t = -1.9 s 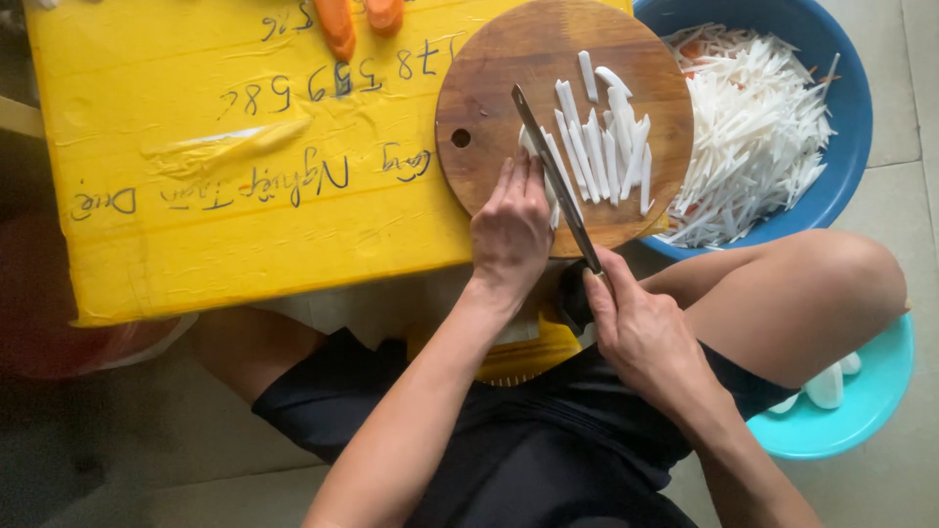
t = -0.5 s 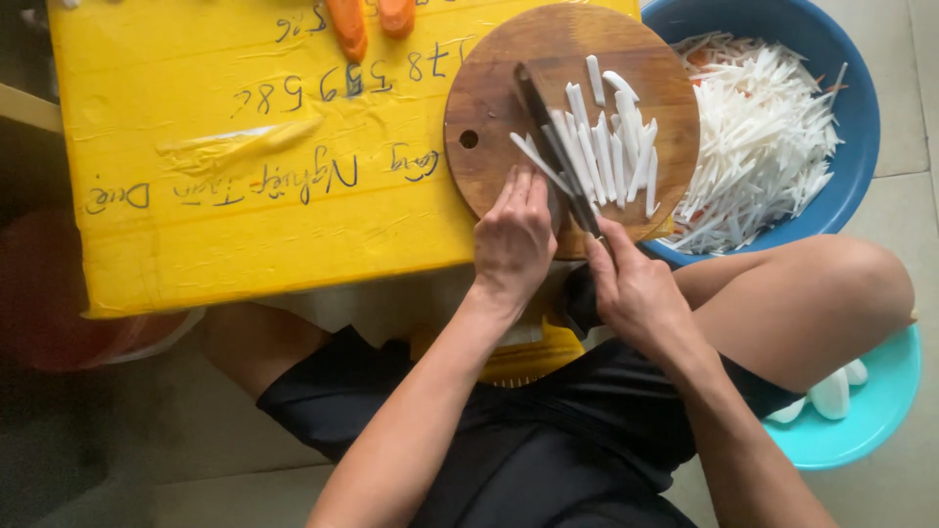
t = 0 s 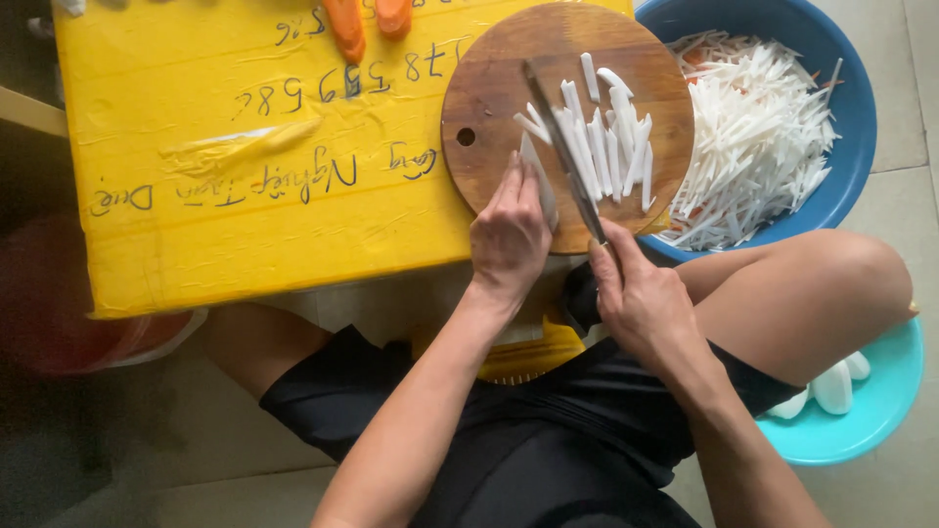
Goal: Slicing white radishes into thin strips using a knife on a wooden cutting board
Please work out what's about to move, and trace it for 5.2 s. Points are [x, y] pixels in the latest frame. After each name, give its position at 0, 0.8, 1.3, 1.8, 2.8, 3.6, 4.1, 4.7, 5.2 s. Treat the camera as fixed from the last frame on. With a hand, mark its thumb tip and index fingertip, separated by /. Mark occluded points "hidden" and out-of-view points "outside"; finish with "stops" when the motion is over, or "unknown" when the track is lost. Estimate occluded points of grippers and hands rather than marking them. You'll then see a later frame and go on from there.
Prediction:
kitchen knife: [568, 161] [577, 184] [563, 176] [558, 185] [550, 171] [569, 160] [546, 180] stops
left hand: [527, 203]/[531, 163] [531, 208]/[531, 161] [530, 207]/[533, 160] [531, 214]/[531, 161] [533, 209]/[531, 160] [512, 190]/[512, 170] [521, 194]/[516, 173] stops
right hand: [596, 251]/[592, 223] [612, 278]/[605, 246] [595, 270]/[589, 242] [589, 278]/[582, 249] [580, 265]/[573, 238] [594, 258]/[586, 227] [578, 274]/[573, 246] [564, 263]/[558, 242] [577, 274]/[572, 246]

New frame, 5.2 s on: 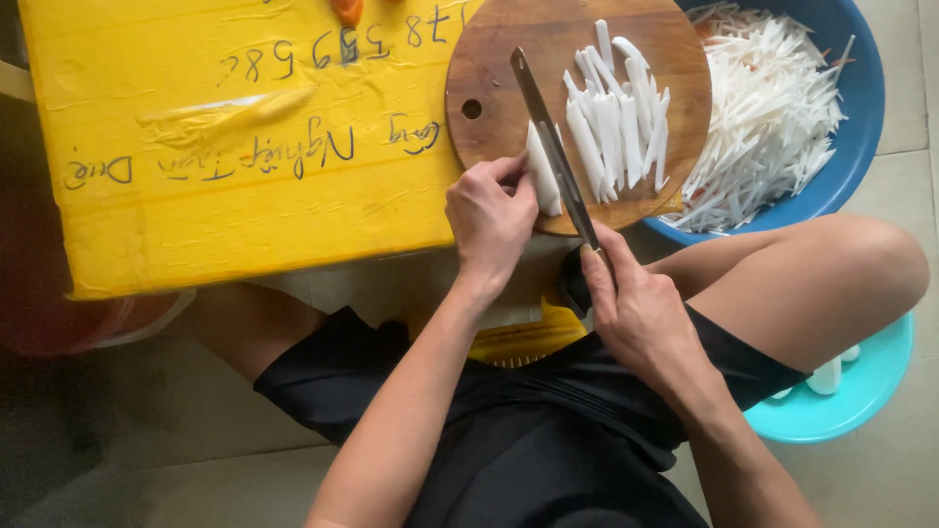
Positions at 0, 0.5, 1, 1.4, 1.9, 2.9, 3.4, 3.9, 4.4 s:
kitchen knife: [558, 154] [546, 153] [552, 158] [547, 161] [544, 152] [540, 156] [548, 163] [548, 186] [525, 141]
small stack of white radish slices: [543, 170] [540, 172] [538, 174] [539, 177] [538, 177] [537, 179] [535, 183] [535, 185] [523, 166]
left hand: [529, 174]/[529, 156] [526, 176]/[527, 156] [528, 177]/[528, 155] [527, 178]/[528, 152] [526, 184]/[524, 164] [528, 181]/[528, 164] [526, 182]/[526, 168] [524, 183]/[528, 169] [519, 186]/[519, 173]
right hand: [591, 257]/[585, 228] [571, 245]/[565, 219] [582, 258]/[577, 230] [581, 262]/[577, 231] [570, 247]/[565, 217] [570, 249]/[560, 221] [580, 264]/[575, 229] [581, 281]/[570, 249] [557, 239]/[548, 206]

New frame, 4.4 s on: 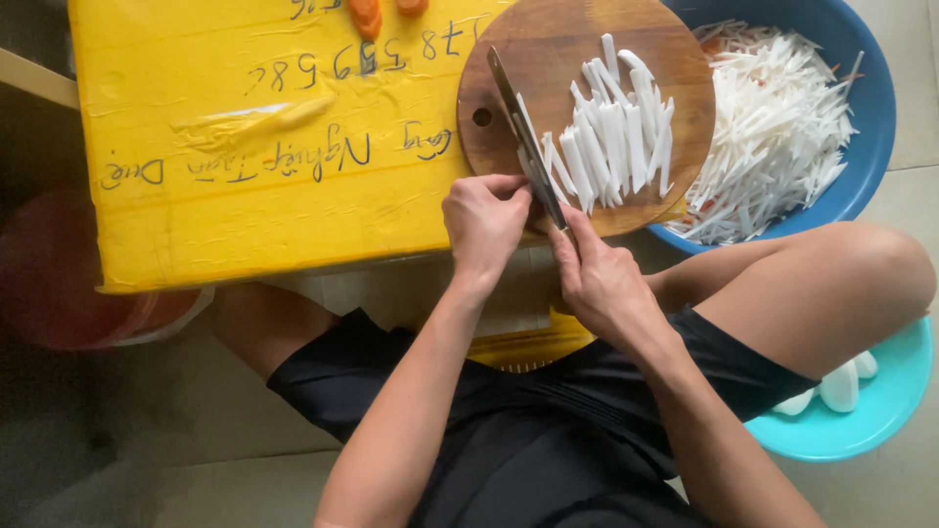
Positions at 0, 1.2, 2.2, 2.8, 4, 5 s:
kitchen knife: [531, 144] [537, 171] [580, 165] [607, 134] [737, 51] [700, 94]
left hand: [525, 188]/[526, 176] [518, 179]/[521, 173] [400, 56]/[402, 50] outside [616, 151]/[669, 94] [684, 122]/[685, 45]
right hand: [561, 238]/[553, 207] [572, 265]/[566, 232] [624, 284]/[607, 233] [644, 212]/[640, 186] [748, 126]/[725, 111] [725, 164]/[684, 165]

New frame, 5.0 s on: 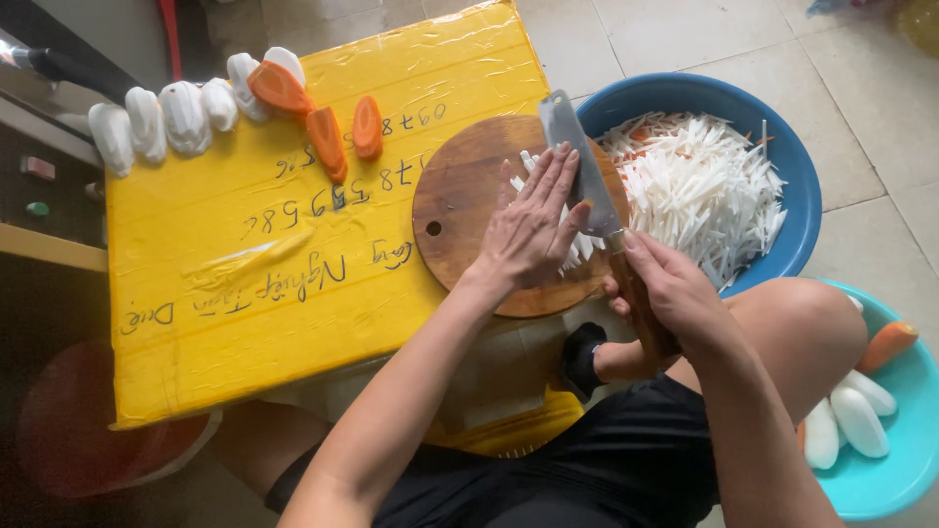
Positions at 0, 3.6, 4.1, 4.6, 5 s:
kitchen knife: [590, 188] hidden [514, 255] [528, 259] [527, 250]
thick stack of white radish slices: hidden hidden [138, 218] [175, 258] [178, 264]

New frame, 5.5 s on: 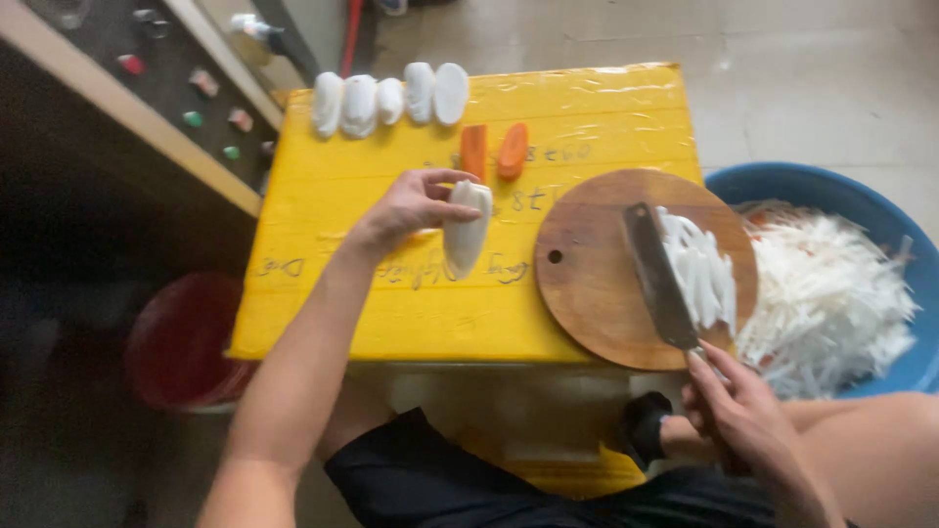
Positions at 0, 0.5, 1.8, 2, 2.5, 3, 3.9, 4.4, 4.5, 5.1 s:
kitchen knife: [665, 286] [664, 287] [639, 292] [642, 291] [654, 290] [647, 288] [650, 289] [643, 286] [641, 284] [633, 277]
thick stack of white radish slices: [467, 229] [595, 269] [594, 271] [594, 287] [582, 263] [597, 271] [614, 272] [608, 267] [607, 263] [603, 256]
left hand: [475, 216]/[479, 184] [605, 244]/[587, 212] [605, 261]/[598, 219] [601, 286]/[589, 250] [584, 248]/[559, 231] [593, 318]/[598, 276] [628, 317]/[603, 273] [614, 298]/[615, 276] [613, 296]/[615, 270] [608, 284]/[607, 259]
right hand: [691, 359]/[681, 348] [680, 368]/[673, 339] [650, 379]/[648, 345] [655, 377]/[650, 343] [665, 375]/[661, 342] [660, 373]/[656, 340] [662, 377]/[661, 343] [661, 375]/[663, 336] [658, 373]/[658, 329] [667, 359]/[659, 335]

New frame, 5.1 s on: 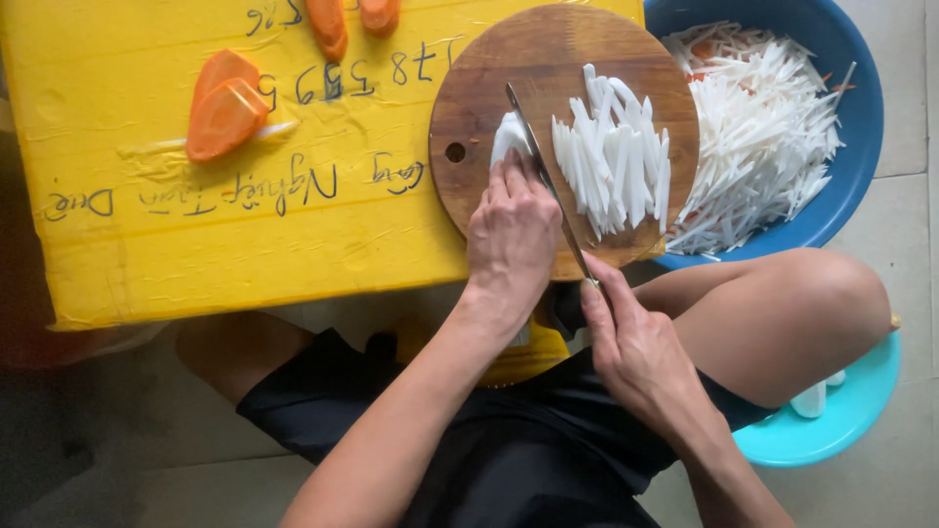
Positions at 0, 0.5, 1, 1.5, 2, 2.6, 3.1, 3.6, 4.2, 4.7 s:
kitchen knife: [550, 186] [549, 175] [537, 159] [551, 185] [548, 175] [539, 166] [549, 188] [549, 181] [533, 168] [541, 185]
left hand: [522, 191]/[518, 158] [526, 199]/[525, 158] [533, 213]/[523, 160] [525, 205]/[524, 156] [523, 216]/[527, 165] [525, 218]/[527, 163] [516, 223]/[523, 162] [523, 215]/[527, 171] [525, 214]/[528, 169] [514, 225]/[522, 173]
right hand: [587, 295]/[580, 255] [590, 279]/[578, 239] [578, 257]/[564, 227] [596, 290]/[588, 262] [594, 281]/[579, 247] [586, 263]/[572, 233] [599, 292]/[587, 268] [597, 286]/[581, 254] [576, 265]/[560, 236] [593, 292]/[582, 261]

